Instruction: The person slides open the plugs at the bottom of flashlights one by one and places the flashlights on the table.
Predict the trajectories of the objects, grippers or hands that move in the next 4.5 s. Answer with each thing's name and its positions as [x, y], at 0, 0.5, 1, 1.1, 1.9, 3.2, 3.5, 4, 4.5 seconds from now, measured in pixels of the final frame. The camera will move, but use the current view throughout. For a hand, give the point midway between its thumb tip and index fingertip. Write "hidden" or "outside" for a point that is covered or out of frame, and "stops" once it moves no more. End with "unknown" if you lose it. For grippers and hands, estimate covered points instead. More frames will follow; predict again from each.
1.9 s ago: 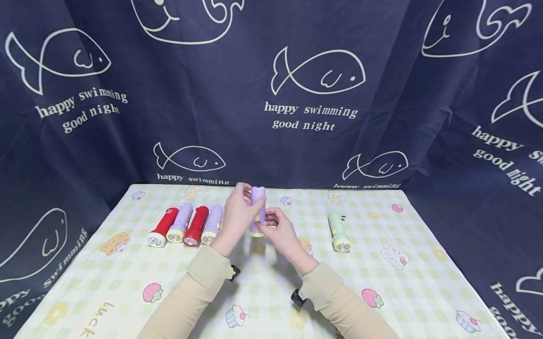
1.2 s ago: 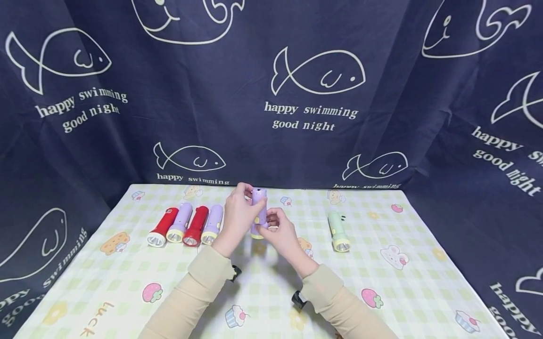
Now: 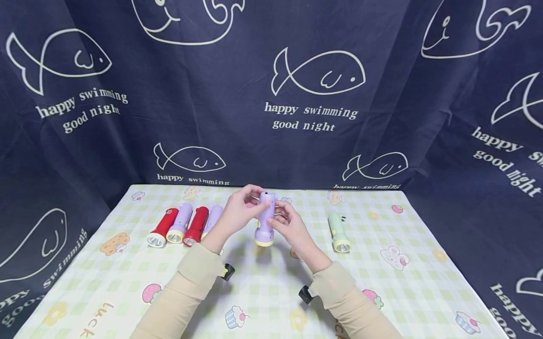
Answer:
purple flashlight: [266, 219] [267, 221] [268, 223] [268, 223] [271, 226] [272, 230] stops
left hand: [271, 199] [272, 201] [274, 206] [274, 207] [277, 214] [279, 221] [278, 222] [274, 216] [274, 218]
right hand: [274, 212] [275, 214] [277, 218] [277, 220] [279, 220] [279, 225] stops

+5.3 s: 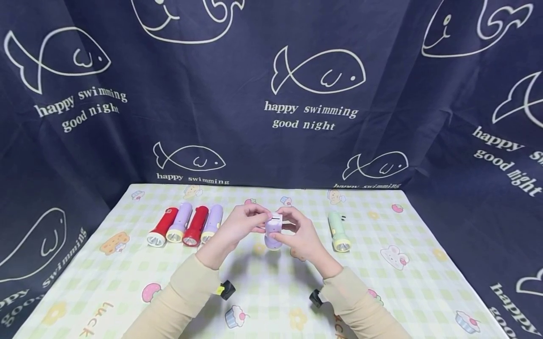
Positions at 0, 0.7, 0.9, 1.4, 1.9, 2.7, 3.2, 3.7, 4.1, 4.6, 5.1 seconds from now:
right hand: [279, 225] [279, 224] [279, 224] [279, 225] [279, 225] [280, 225] [280, 225] [282, 225] [287, 219] stops

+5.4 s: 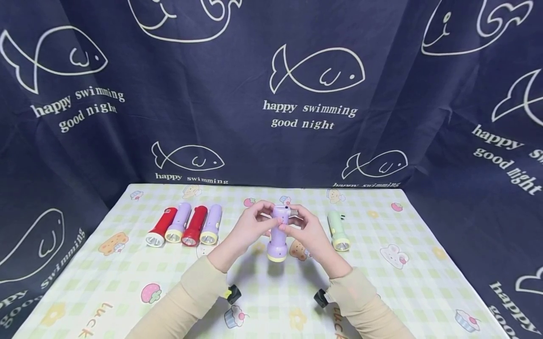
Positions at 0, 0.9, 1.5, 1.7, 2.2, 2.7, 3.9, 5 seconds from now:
purple flashlight: [279, 234] [276, 221] [276, 215] [276, 215] [282, 208] [292, 201] [298, 203] [308, 216]
left hand: [283, 215] [279, 202] [276, 196] [277, 196] [282, 194] [291, 207] [300, 211] [312, 221]
right hand: [286, 217] [285, 221] [286, 220] [286, 220] [292, 215] [301, 208] [310, 210] [319, 220]

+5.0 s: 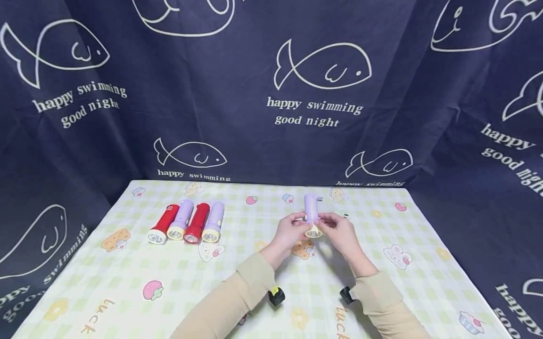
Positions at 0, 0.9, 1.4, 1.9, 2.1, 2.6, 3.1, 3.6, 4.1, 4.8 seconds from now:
purple flashlight: [311, 215] [316, 225] [316, 227] stops
left hand: [315, 220] [321, 230] [321, 231] [322, 232] [322, 232] [321, 233] [316, 232] [301, 218] [283, 210] [248, 212]
right hand: [323, 219] [327, 228] [327, 231] [328, 232] [328, 233] [327, 233] [328, 228] [323, 222] [304, 214] [280, 218]

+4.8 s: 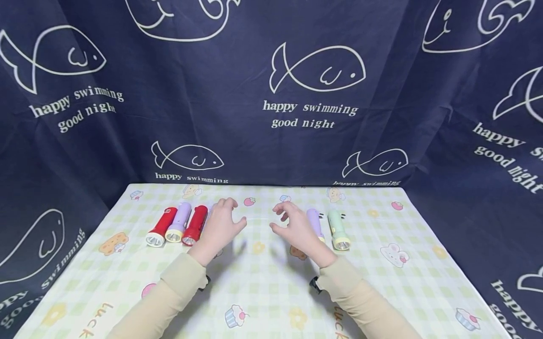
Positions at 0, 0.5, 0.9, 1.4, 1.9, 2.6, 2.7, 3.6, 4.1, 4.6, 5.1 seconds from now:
purple flashlight: [210, 216] hidden hidden hidden hidden [221, 219] [223, 219] [234, 218] [237, 218] [247, 217] [254, 215]
left hand: [246, 213] [230, 216] [227, 218] [223, 216] [223, 214] [226, 214] [227, 214] [239, 213] [242, 214] [249, 204] [260, 201]
right hand: [277, 218] [266, 223] [261, 227] [260, 228] [258, 227] [246, 223] [245, 222] [240, 213] [245, 213] [255, 209] [264, 210]

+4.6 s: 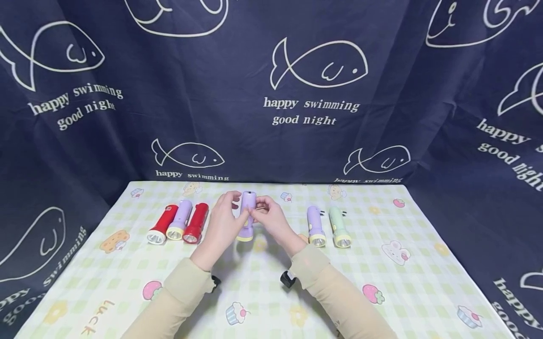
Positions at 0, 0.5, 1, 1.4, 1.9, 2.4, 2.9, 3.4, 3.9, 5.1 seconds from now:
purple flashlight: [247, 216] [255, 213] [259, 214] [259, 214] [261, 214] [267, 220] [269, 222] stops
left hand: [249, 202] [261, 199] [265, 199] [264, 199] [266, 202] [272, 208] stops
right hand: [255, 207] [264, 208] [268, 208] [268, 208] [272, 206] [274, 212] [275, 215] [277, 215] stops

